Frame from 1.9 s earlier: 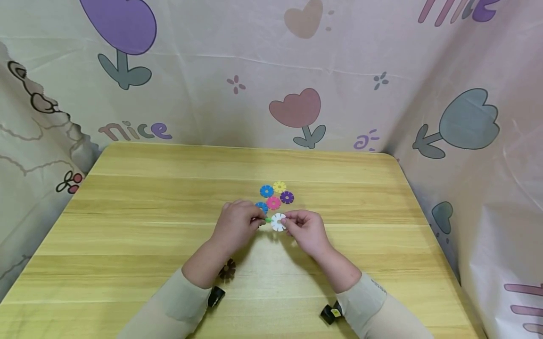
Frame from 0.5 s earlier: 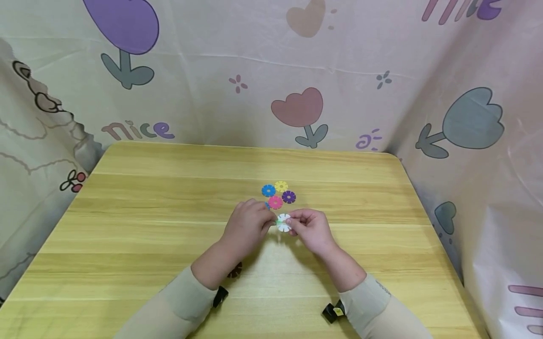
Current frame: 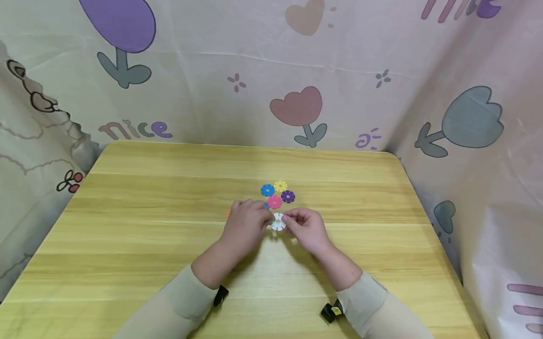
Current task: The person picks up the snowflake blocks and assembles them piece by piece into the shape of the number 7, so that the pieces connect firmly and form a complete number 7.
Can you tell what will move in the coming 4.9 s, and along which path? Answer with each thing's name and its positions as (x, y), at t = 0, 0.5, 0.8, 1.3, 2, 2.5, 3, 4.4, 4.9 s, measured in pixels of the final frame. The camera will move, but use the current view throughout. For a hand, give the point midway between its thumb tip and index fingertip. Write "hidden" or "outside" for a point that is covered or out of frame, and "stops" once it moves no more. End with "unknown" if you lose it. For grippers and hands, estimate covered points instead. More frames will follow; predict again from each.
multicolored snowflake block chain: (229, 214) (224, 214) (224, 213) (225, 214) (226, 214) (227, 216) (228, 217) (230, 267) (230, 268)
purple snowflake block: (288, 196) (288, 196) (288, 196) (288, 196) (288, 197) (288, 197) (289, 195) (292, 204) (289, 211)
right hand: (278, 220) (284, 208) (286, 199) (287, 195) (284, 197) (284, 196) (284, 196) (291, 208) (288, 215)

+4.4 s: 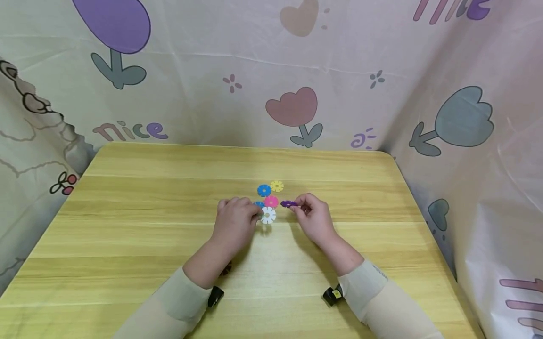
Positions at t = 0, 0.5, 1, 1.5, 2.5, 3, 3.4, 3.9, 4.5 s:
multicolored snowflake block chain: (227, 267) (227, 268) (227, 269) (226, 270) (226, 269) (222, 214) (219, 218) (216, 220) (214, 221)
purple snowflake block: (288, 203) (286, 211) (284, 214) (283, 215) (282, 217) (279, 216) (276, 218) (271, 220) (270, 221)
left hand: (256, 218) (256, 218) (257, 219) (259, 220) (261, 219) (269, 218) (268, 219) (263, 222) (263, 222)
right hand: (288, 208) (285, 215) (282, 218) (281, 219) (280, 222) (274, 221) (271, 222) (273, 205) (268, 200)

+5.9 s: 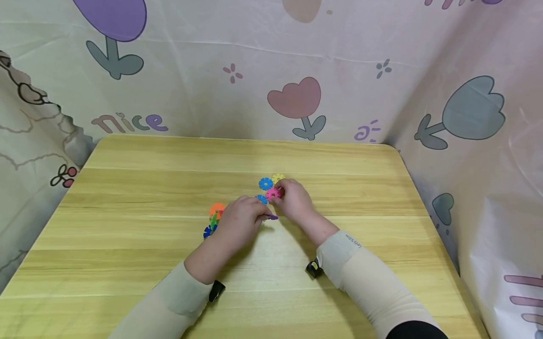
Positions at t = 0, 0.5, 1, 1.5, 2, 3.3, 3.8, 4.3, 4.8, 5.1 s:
pink snowflake block: (273, 194) (274, 198) (280, 199) (283, 204) (282, 208) (278, 209) (275, 210) (274, 216) stops
right hand: (267, 195) (271, 195) (277, 200) (282, 204) (282, 207) (277, 209) (275, 208) (271, 196) (261, 196) (256, 198)

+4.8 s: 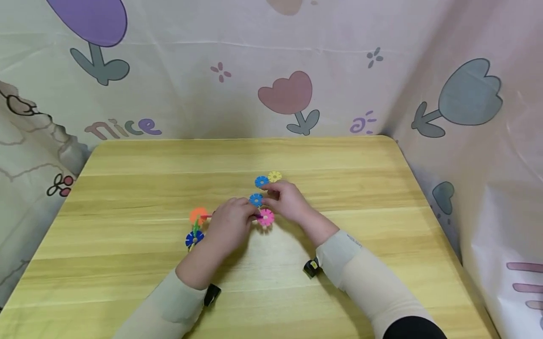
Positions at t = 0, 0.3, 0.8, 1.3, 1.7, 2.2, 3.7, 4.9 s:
multicolored snowflake block chain: (199, 219) (199, 219) (198, 219) (199, 219) (199, 220) (199, 220) (198, 221) (194, 209)
pink snowflake block: (266, 218) (266, 218) (266, 218) (265, 217) (265, 216) (264, 212) (263, 210) (265, 206)
light blue snowflake block: (256, 200) (256, 200) (259, 200) (264, 199) (270, 199) (276, 200) (276, 208) (274, 206)
left hand: (252, 218) (252, 218) (252, 219) (252, 218) (252, 216) (251, 214) (250, 211) (262, 207)
right hand: (256, 195) (251, 198) (254, 200) (260, 199) (267, 197) (276, 201) (276, 211) (272, 212)

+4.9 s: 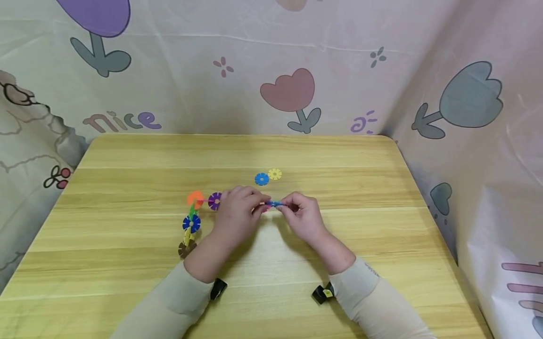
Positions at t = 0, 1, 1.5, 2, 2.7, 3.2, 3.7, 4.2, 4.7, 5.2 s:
multicolored snowflake block chain: (195, 204) (192, 206) (191, 206) (191, 206) (191, 206) (188, 208) (185, 210) stops
pink snowflake block: (266, 203) (261, 208) (260, 211) (260, 211) (259, 212) (258, 210) hidden hidden hidden hidden
light blue snowflake block: (276, 203) (269, 207) (267, 209) (267, 209) (268, 210) (267, 208) (264, 206) (261, 203) stops
yellow snowflake block: (275, 174) (275, 174) (275, 174) (274, 173) (275, 174) (278, 177) (283, 183) (279, 196) (275, 200) (273, 202)
left hand: (263, 204) (259, 207) (258, 209) (258, 210) (258, 209) (257, 208) (254, 206) stops
right hand: (273, 209) (281, 187) (272, 175) (268, 173) (270, 173) (277, 175) (281, 181) (278, 198) (275, 202) (273, 201)

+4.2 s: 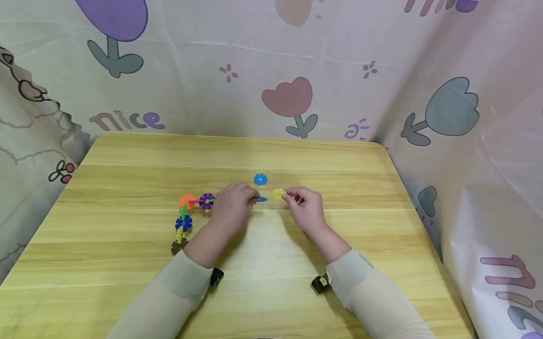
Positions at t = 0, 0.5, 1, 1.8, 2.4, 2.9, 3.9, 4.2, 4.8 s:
yellow snowflake block: (279, 193) (275, 197) (273, 199) (271, 201) stops
light blue snowflake block: (260, 179) (260, 179) (260, 179) (260, 179) (260, 179) (260, 179) (261, 179) (262, 179) (273, 184)
right hand: (278, 195) (275, 199) (273, 198) (271, 201) (269, 200) (268, 181) (254, 178) (256, 177) (270, 181)

